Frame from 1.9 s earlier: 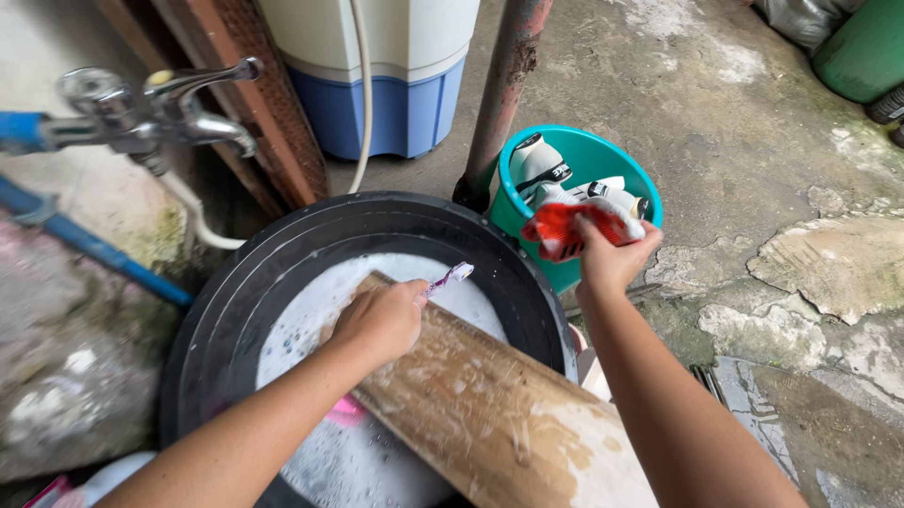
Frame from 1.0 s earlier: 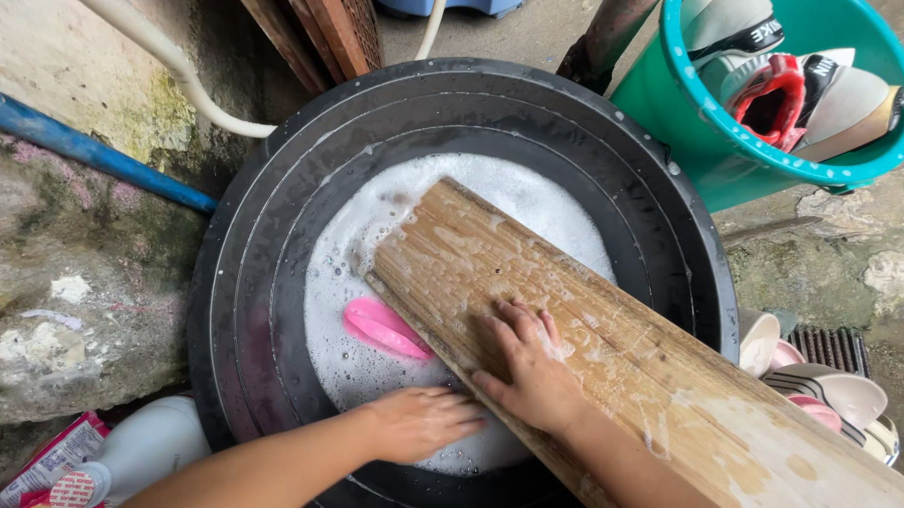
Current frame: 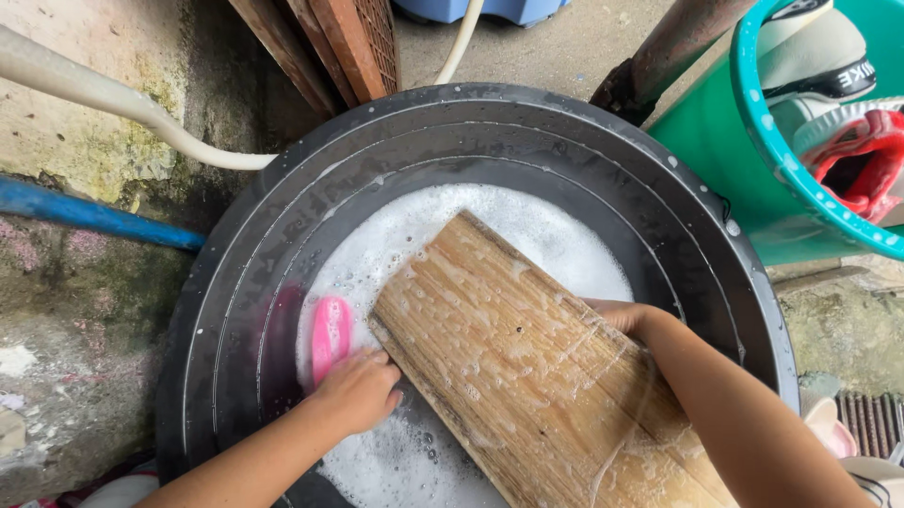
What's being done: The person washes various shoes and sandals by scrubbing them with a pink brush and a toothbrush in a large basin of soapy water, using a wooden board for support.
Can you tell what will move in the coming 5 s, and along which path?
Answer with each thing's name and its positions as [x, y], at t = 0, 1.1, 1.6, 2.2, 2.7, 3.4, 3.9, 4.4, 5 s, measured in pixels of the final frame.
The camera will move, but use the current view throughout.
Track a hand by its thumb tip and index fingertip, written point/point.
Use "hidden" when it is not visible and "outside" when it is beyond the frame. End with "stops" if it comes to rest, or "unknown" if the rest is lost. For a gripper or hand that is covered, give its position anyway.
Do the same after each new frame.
pink scrub brush: [331, 336] [331, 336] [359, 408] [409, 301] [512, 382] [552, 446] [466, 339] [528, 443] [467, 351]
small red shoe with white sole: hidden [589, 240] [522, 325] [486, 396] [548, 413] [509, 355] [529, 389] [512, 364] [527, 404]
left hand: [395, 393]/[387, 381] [358, 277]/[362, 254] [355, 412]/[358, 347] [424, 330]/[397, 255] [509, 436]/[537, 377] [527, 490]/[573, 437] [469, 375]/[486, 327] [502, 476]/[541, 411] [469, 398]/[488, 345]
right hand: [559, 332]/[555, 306] [619, 253]/[618, 197] [543, 350]/[595, 282] [518, 445]/[537, 430] [528, 451]/[578, 380] [522, 452]/[546, 393] [528, 467]/[576, 389] [525, 497]/[547, 410] [524, 471]/[552, 446]

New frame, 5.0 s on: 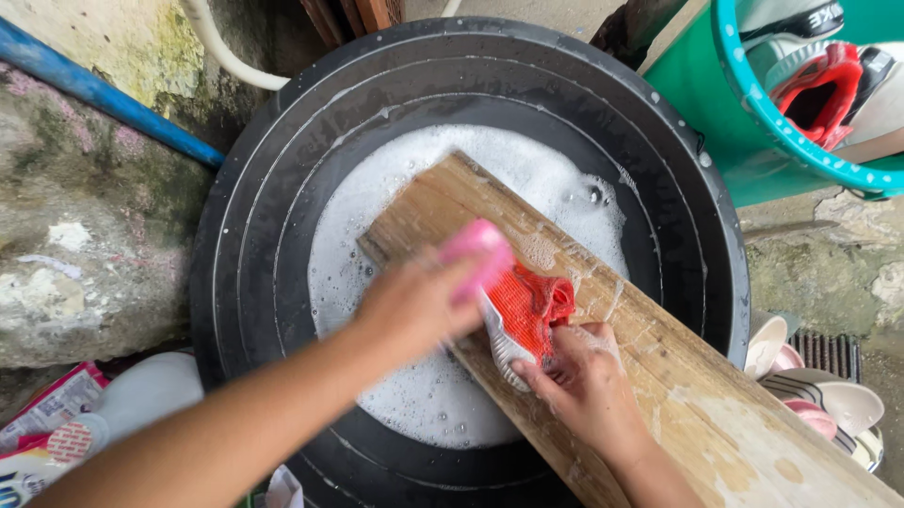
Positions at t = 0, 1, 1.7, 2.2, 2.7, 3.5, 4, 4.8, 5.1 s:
pink scrub brush: [476, 258] [409, 210] [530, 242] [545, 301] [425, 248] [570, 229] [552, 218] [478, 249] [532, 229]
small red shoe with white sole: [525, 316] [517, 304] [553, 299] [548, 260] [556, 283] [555, 281] [554, 281] [578, 265] [588, 265]
left hand: [475, 303]/[493, 260] [413, 244]/[416, 203] [525, 282]/[549, 233] [524, 353]/[561, 312] [442, 255]/[432, 218] [557, 282]/[604, 217] [554, 269]/[570, 199] [494, 286]/[503, 225] [539, 283]/[565, 219]
right hand: [521, 371]/[547, 351] [529, 365]/[542, 343] [549, 343]/[547, 324] [544, 347]/[546, 315] [595, 310]/[562, 291] [549, 280]/[518, 265] [562, 303]/[534, 279] [624, 286]/[599, 279] [546, 292]/[559, 260]

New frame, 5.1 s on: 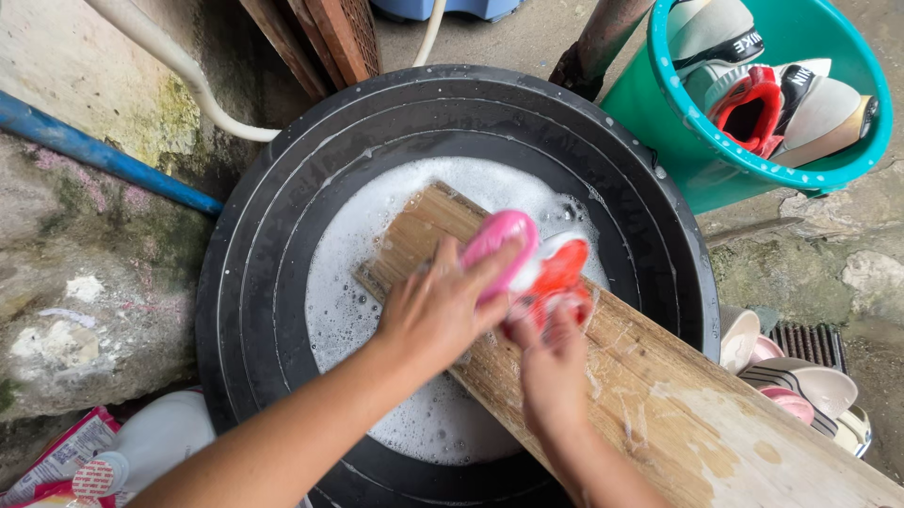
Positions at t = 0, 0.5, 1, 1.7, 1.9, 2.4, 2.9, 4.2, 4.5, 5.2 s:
pink scrub brush: [497, 254] [501, 253] [514, 290] [529, 349] [486, 292] [437, 275] [459, 311] [455, 313] [474, 310] [500, 339]
small red shoe with white sole: [551, 282] [526, 300] [532, 312] [515, 298] [531, 328] [491, 324] [496, 347] [504, 356] [506, 365] [514, 351]
left hand: [507, 303]/[523, 243] [516, 289]/[519, 242] [507, 333]/[528, 285] [517, 386]/[540, 327] [483, 333]/[495, 276] [462, 305]/[464, 262] [459, 348]/[472, 296] [465, 345]/[473, 294] [459, 318]/[473, 291] [493, 395]/[511, 332]
right hand: [515, 311]/[525, 280] [505, 339]/[505, 310] [534, 343]/[529, 311] [556, 357]/[543, 335] [533, 360]/[534, 356] [495, 376]/[510, 375] [491, 399]/[493, 389] [492, 394]/[516, 334] [493, 397]/[515, 339] [521, 385]/[527, 345]

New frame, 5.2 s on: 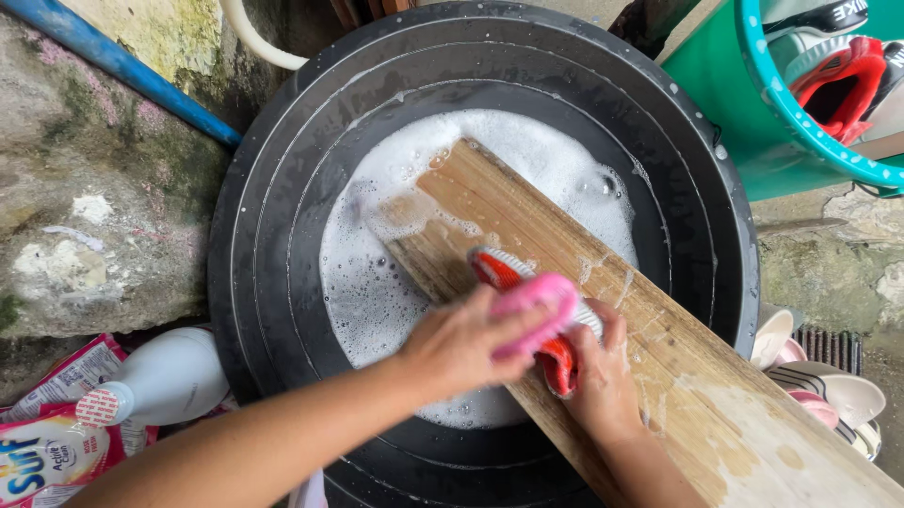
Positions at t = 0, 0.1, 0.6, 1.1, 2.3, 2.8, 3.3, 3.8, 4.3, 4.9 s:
pink scrub brush: [533, 313] [508, 268] [483, 235] [493, 266] [484, 257] [548, 320] [422, 229] [492, 283] [481, 270] [495, 289]
small red shoe with white sole: [544, 327] [544, 327] [544, 312] [548, 316] [535, 316] [521, 304] [523, 308] [552, 352] [542, 333] [550, 339]
left hand: [519, 369]/[546, 307] [505, 318]/[528, 253] [498, 258]/[496, 210] [492, 300]/[493, 244] [491, 315]/[505, 226] [525, 359]/[555, 277] [443, 235]/[416, 180] [507, 318]/[500, 233] [488, 295]/[482, 229] [492, 320]/[486, 258]
right hand: [546, 362]/[560, 323] [539, 359]/[556, 319] [549, 348]/[579, 312] [550, 348]/[579, 309] [536, 346]/[583, 295] [539, 347]/[575, 293] [532, 344]/[575, 289] [544, 387]/[572, 337] [546, 376]/[567, 329] [535, 376]/[569, 326]

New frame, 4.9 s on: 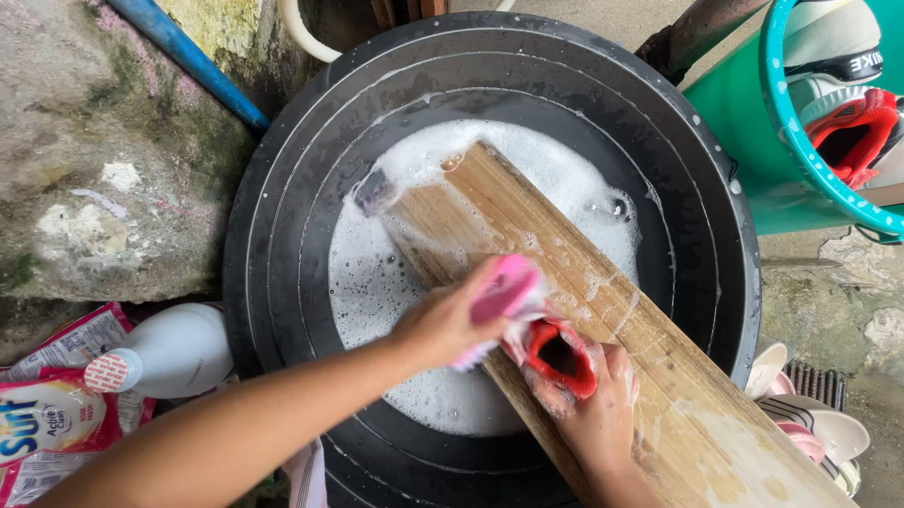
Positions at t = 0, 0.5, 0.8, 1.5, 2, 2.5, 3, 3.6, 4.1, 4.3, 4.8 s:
pink scrub brush: [503, 296] [489, 283] [469, 254] [518, 278] [457, 236] [502, 282] [490, 302] [560, 319] [488, 265] [491, 301] [468, 269]
small red shoe with white sole: [552, 350] [544, 338] [533, 330] [547, 348] [529, 327] [545, 337] [553, 331] [586, 340] [521, 319] [543, 327] [525, 324]
left hand: [498, 326]/[496, 264] [486, 314]/[486, 246] [474, 280]/[468, 221] [517, 309]/[525, 236] [455, 269]/[452, 208] [520, 295]/[493, 229] [507, 309]/[479, 247] [554, 361]/[581, 279] [471, 303]/[495, 226] [487, 346]/[511, 268] [470, 306]/[476, 230]
right hand: [534, 385]/[572, 339] [533, 380]/[571, 337] [529, 383]/[568, 338] [530, 379]/[568, 336] [526, 375]/[569, 336] [560, 378]/[559, 334] [500, 343]/[508, 319] [518, 344]/[515, 326] [516, 346]/[512, 323] [515, 349]/[512, 324] [518, 341]/[521, 317]

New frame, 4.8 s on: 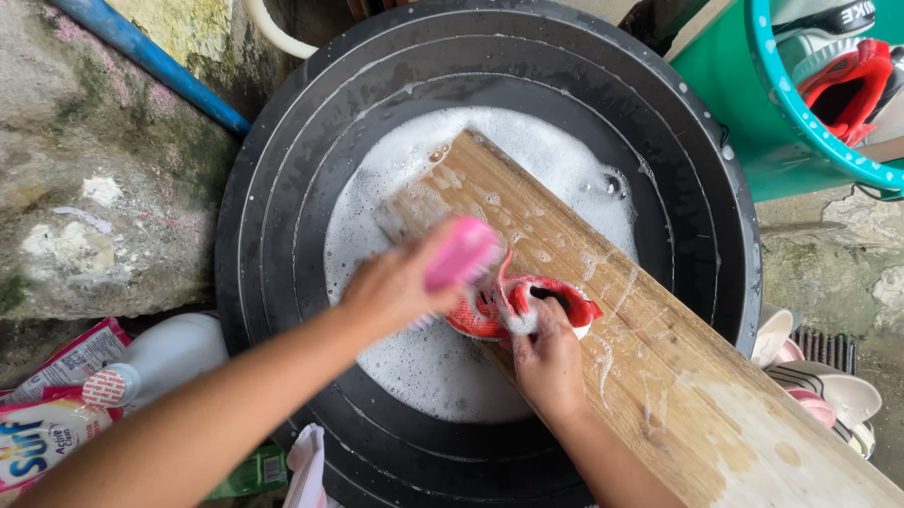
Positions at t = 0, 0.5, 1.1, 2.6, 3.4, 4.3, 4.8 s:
pink scrub brush: [458, 257] [549, 318] [484, 275] [469, 223] [539, 260] [453, 195] [532, 240]
small red shoe with white sole: [520, 308] [494, 278] [528, 309] [544, 288] [561, 299] [539, 283] [556, 297]
left hand: [463, 293]/[463, 216] [522, 349]/[526, 270] [480, 314]/[489, 243] [478, 247]/[459, 173] [520, 307]/[564, 240] [453, 228]/[462, 168] [523, 278]/[525, 201]
right hand: [514, 325]/[516, 301] [511, 333]/[516, 301] [520, 334]/[517, 310] [544, 334]/[574, 272] [539, 329]/[571, 276] [540, 332]/[579, 276] [540, 330]/[589, 275]

